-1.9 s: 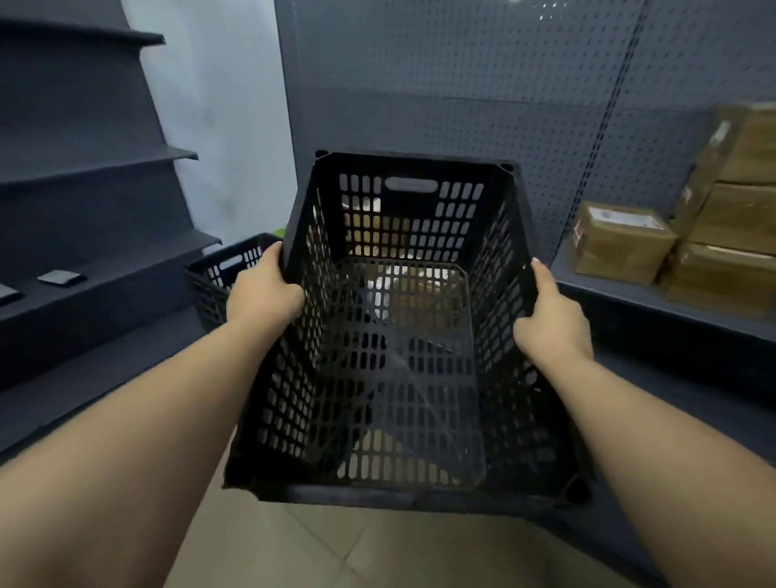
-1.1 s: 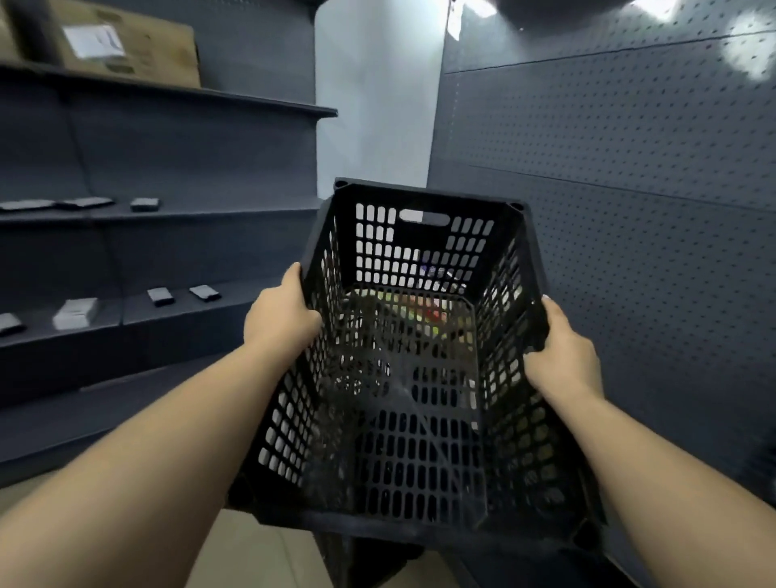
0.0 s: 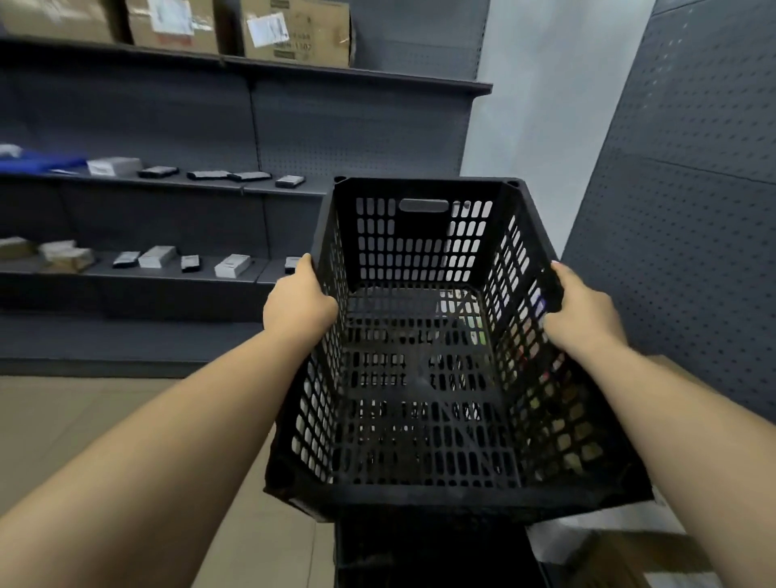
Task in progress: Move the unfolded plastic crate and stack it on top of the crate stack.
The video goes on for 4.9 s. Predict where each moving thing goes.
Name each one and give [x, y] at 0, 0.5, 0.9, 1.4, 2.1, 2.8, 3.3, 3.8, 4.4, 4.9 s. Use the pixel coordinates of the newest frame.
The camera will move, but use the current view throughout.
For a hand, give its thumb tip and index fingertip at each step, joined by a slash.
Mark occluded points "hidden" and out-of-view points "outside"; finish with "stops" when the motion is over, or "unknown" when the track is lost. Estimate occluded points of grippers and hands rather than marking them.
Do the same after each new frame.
black perforated plastic crate: [434, 354] [431, 364] [434, 375] [444, 377] [445, 387] [441, 393] [448, 367] [449, 310] [440, 348] [440, 346]
left hand: [317, 298]/[305, 251] [319, 295]/[314, 263] [332, 293]/[330, 281] [414, 282]/[393, 257] [420, 440]/[377, 413] [398, 437]/[381, 387] [402, 370]/[388, 335] [400, 329]/[388, 298] [396, 367]/[387, 336] [396, 368]/[385, 339]
right hand: [557, 314]/[555, 259] [545, 300]/[532, 257] [535, 304]/[525, 272] [499, 309]/[494, 284] [519, 417]/[532, 405] [489, 435]/[521, 387] [491, 383]/[519, 342] [496, 338]/[520, 305] [481, 377]/[502, 343] [478, 377]/[499, 343]

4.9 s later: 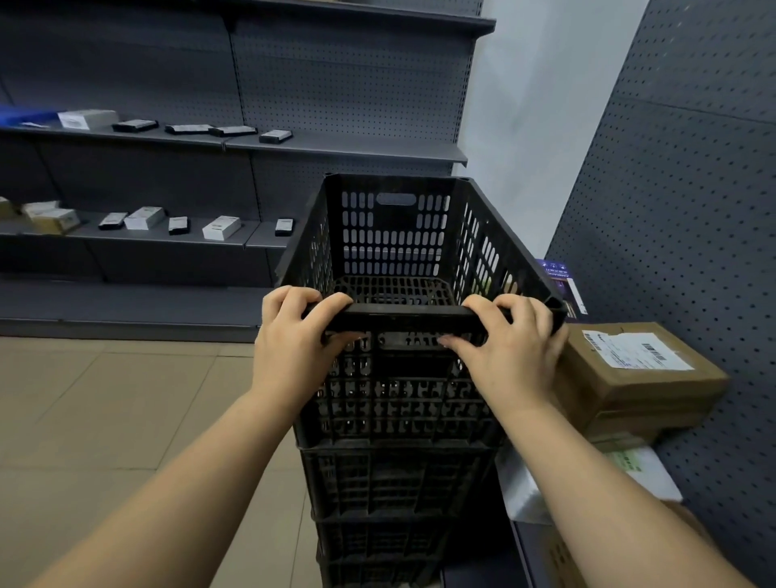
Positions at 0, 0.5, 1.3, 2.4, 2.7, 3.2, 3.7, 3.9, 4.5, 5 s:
black perforated plastic crate: [403, 309] [412, 307] [350, 313] [392, 291] [395, 306] [409, 312] [437, 321] [454, 331] [481, 340] [499, 359]
left hand: [353, 333]/[340, 302] [368, 337]/[353, 306] [288, 265]/[302, 232] [300, 199]/[328, 202] [301, 209]/[332, 213] [286, 193]/[328, 208] [303, 197]/[313, 196] [306, 216]/[342, 200] [333, 211]/[357, 184] [325, 227]/[343, 193]
right hand: [442, 343]/[466, 307] [456, 344]/[480, 309] [354, 288]/[362, 259] [291, 219]/[319, 212] [295, 219]/[310, 240] [278, 228]/[304, 242] [306, 285]/[308, 290] [312, 283]/[343, 241] [332, 260]/[343, 224] [325, 269]/[343, 241]

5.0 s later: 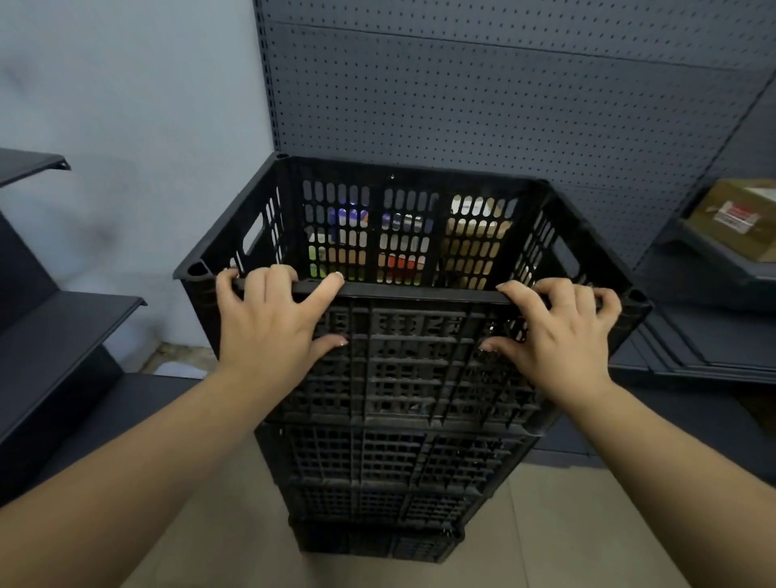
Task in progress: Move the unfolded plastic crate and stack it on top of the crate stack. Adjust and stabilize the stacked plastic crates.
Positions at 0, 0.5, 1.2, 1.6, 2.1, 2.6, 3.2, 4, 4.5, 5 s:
black perforated plastic crate: [406, 297] [385, 298] [394, 285] [394, 285] [394, 285] hidden hidden hidden hidden hidden
left hand: [335, 344]/[320, 275] [317, 327]/[293, 267] [330, 348]/[315, 288] [337, 524]/[334, 473] [369, 574]/[363, 538] [373, 558]/[369, 533] [379, 550]/[371, 522] [369, 539]/[371, 514] [375, 537]/[376, 512] [373, 534]/[375, 513]
right hand: [486, 344]/[513, 286] [475, 340]/[490, 299] [509, 349]/[539, 305] [484, 561]/[492, 531] outside/[444, 569] [401, 566]/[412, 547] [388, 549]/[405, 521] [398, 543]/[404, 518] [396, 542]/[404, 517] [398, 540]/[404, 525]

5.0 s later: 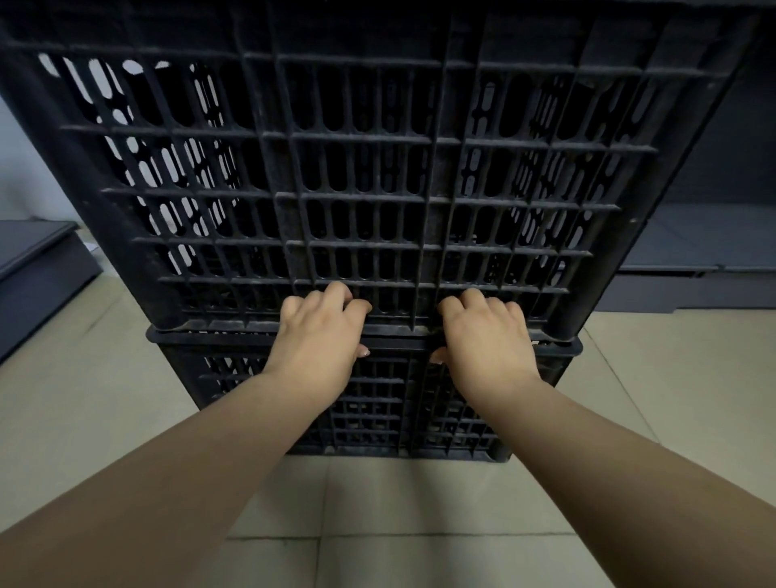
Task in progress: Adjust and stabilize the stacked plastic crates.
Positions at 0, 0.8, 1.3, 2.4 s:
left hand: [369, 334]/[369, 290] [368, 341]/[363, 317] [355, 361]/[376, 325] [183, 343]/[204, 292]
right hand: [433, 343]/[443, 308] [467, 372]/[470, 341] [460, 356]/[467, 312] [340, 374]/[334, 310]

